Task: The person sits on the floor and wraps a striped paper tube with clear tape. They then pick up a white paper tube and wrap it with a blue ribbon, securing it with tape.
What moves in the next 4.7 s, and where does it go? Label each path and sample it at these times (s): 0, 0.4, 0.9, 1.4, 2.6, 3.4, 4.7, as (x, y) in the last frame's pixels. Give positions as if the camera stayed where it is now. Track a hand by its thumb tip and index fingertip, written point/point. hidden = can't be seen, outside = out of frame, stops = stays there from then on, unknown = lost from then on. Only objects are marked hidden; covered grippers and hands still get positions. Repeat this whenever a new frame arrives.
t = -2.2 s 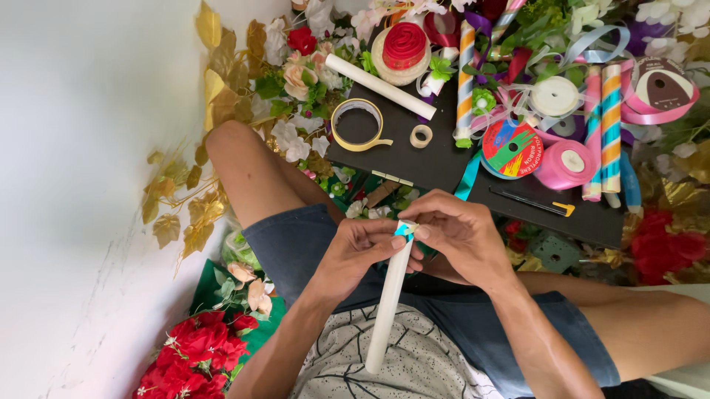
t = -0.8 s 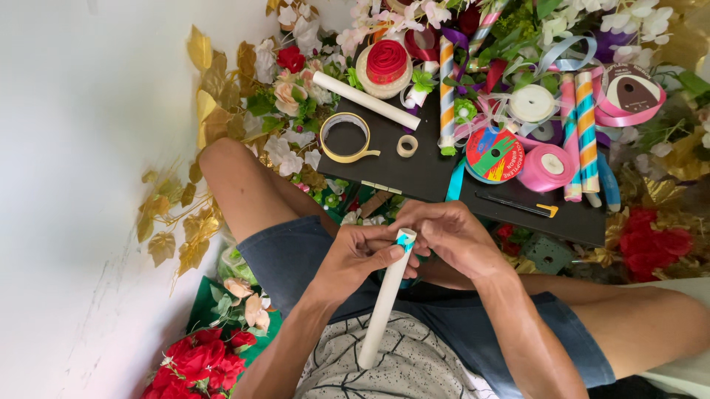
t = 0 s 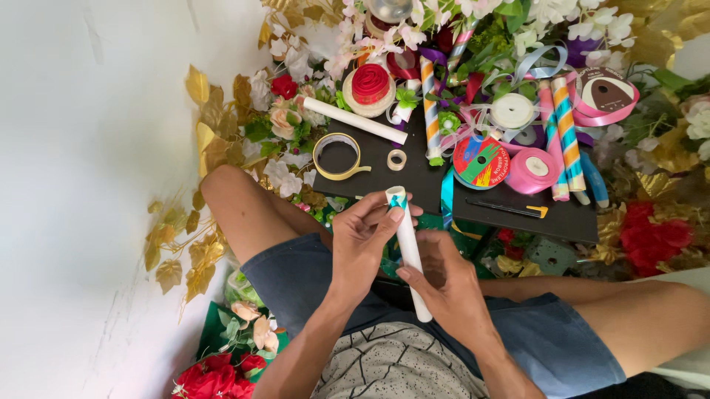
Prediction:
white paper tube: (410, 255) (449, 245) (463, 247) (468, 251) (483, 238) (477, 237) (480, 257)
blue ribbon: (397, 203) (435, 197) (452, 199) (459, 206) (461, 205) (448, 203) (450, 214)
left hand: (403, 213)/(410, 199) (430, 216)/(429, 217) (451, 213)/(436, 228) (457, 219)/(441, 235) (455, 222)/(450, 233) (450, 210)/(455, 213) (456, 217)/(447, 223)
right hand: (405, 270)/(409, 244) (445, 251)/(439, 248) (464, 250)/(450, 248) (457, 257)/(462, 255) (479, 256)/(484, 246) (470, 255)/(483, 245) (477, 268)/(471, 271)

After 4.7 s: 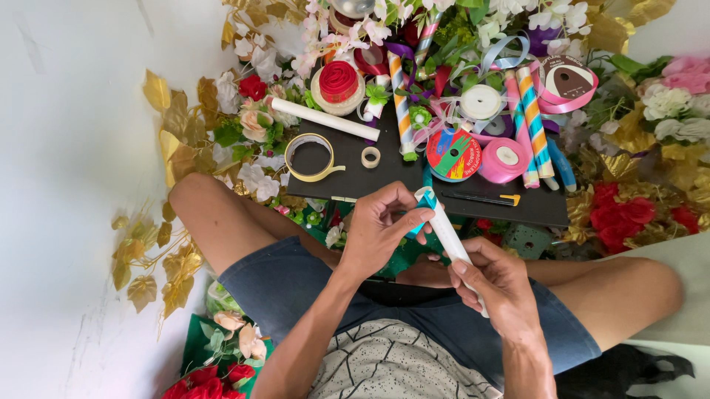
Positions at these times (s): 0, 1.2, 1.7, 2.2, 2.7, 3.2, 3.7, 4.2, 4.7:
blue ribbon: (423, 211) (434, 201) (438, 208) (443, 204) (441, 207) (443, 208) (446, 211) stops
left hand: (429, 214)/(421, 220) (433, 215)/(427, 215) (436, 217)/(429, 221) (440, 214)/(433, 219) (440, 217)/(433, 222) (444, 217)/(439, 222) (445, 220)/(437, 226) stops
right hand: (454, 262)/(449, 265) (452, 262)/(452, 261) (461, 261)/(445, 263) (453, 261)/(442, 251) (453, 260)/(435, 253) (453, 255)/(440, 248) (451, 255)/(440, 238) (443, 249)/(460, 198) (453, 247)/(454, 196)

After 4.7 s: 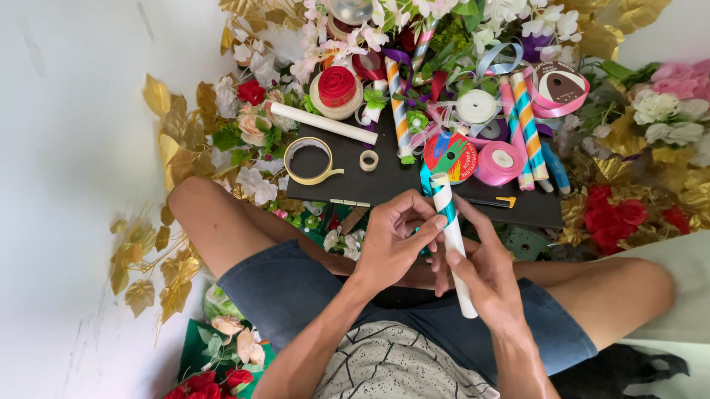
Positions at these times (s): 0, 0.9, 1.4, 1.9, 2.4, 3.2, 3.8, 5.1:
white paper tube: (455, 246) (436, 191) (437, 135) (423, 131) (417, 137) (411, 148) (412, 150) (406, 157)
blue ribbon: (446, 213) (436, 203) (420, 177) (396, 177) (397, 178) (395, 190) stops
left hand: (446, 221)/(434, 228) (434, 193)/(437, 181) (393, 176)/(398, 171) (388, 181)/(396, 178) (387, 182)/(399, 187) (393, 184)/(398, 199) (391, 182)/(410, 197) (393, 187)/(408, 207)
right hand: (451, 248)/(451, 199) (439, 191)/(425, 150) (473, 142)/(472, 131) (399, 176)/(401, 174) (397, 173)/(410, 177) (391, 184)/(401, 187) (394, 191)/(407, 188) (398, 190)/(408, 191)

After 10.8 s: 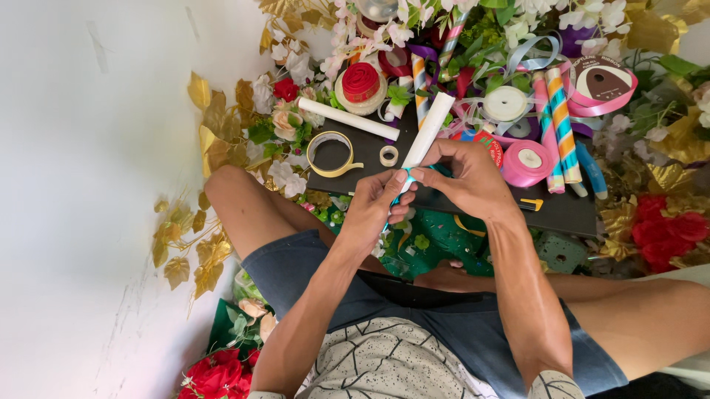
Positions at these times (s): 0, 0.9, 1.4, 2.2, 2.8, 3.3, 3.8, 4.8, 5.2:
white paper tube: (414, 161) (409, 165) (409, 173) (410, 168) (412, 172) (412, 169) (407, 170) (400, 169) (379, 172)
blue ribbon: (412, 174) (408, 177) (408, 177) (413, 170) (414, 174) (414, 169) (411, 168) (411, 160) (398, 167)
left hand: (405, 170)/(416, 188) (403, 169)/(417, 188) (403, 171)/(411, 198) (407, 172)/(417, 186) (409, 173)/(418, 195) (404, 165)/(419, 181) (404, 165)/(416, 184) (403, 165)/(407, 168) (378, 168)/(387, 172)
right hand: (411, 170)/(415, 171) (405, 172)/(416, 173) (410, 177)/(416, 180) (410, 169)/(420, 172) (409, 174)/(416, 177) (413, 167)/(424, 172) (409, 167)/(416, 173) (409, 166)/(412, 168) (471, 170)/(471, 152)

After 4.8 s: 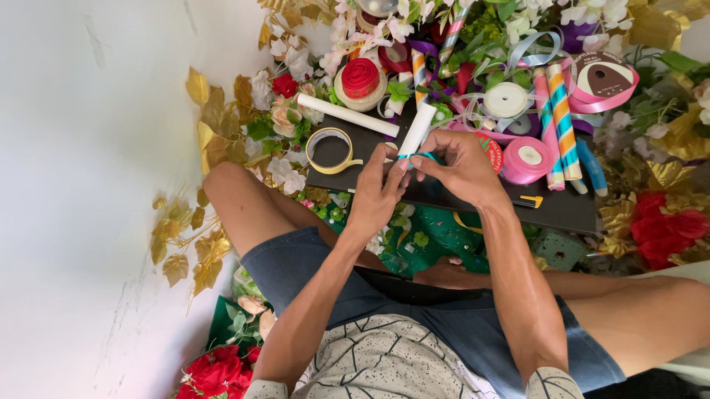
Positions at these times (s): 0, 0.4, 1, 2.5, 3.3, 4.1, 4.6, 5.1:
white paper tube: (399, 166) (379, 169) (316, 163) (341, 181) (381, 195) (386, 190) (387, 193) (387, 201)
blue ribbon: (410, 157) (398, 164) (378, 166) (368, 170) (389, 185) (391, 182) stops
blue ribbon spool with multicolored label: (479, 153) (471, 158) (484, 185) (470, 160) stops
left hand: (403, 162)/(407, 165) (378, 165)/(387, 169) (317, 161)/(312, 172) (338, 176)/(351, 179) (378, 184)/(390, 194) (376, 179)/(398, 189) (387, 182)/(399, 199) (388, 183)/(401, 203)
right hand: (409, 163)/(412, 165) (471, 167)/(471, 149) (505, 209)/(484, 174) (457, 148)/(444, 134) (395, 182)/(403, 181) (392, 182)/(405, 185) (393, 178)/(397, 184) (397, 180)/(408, 185)

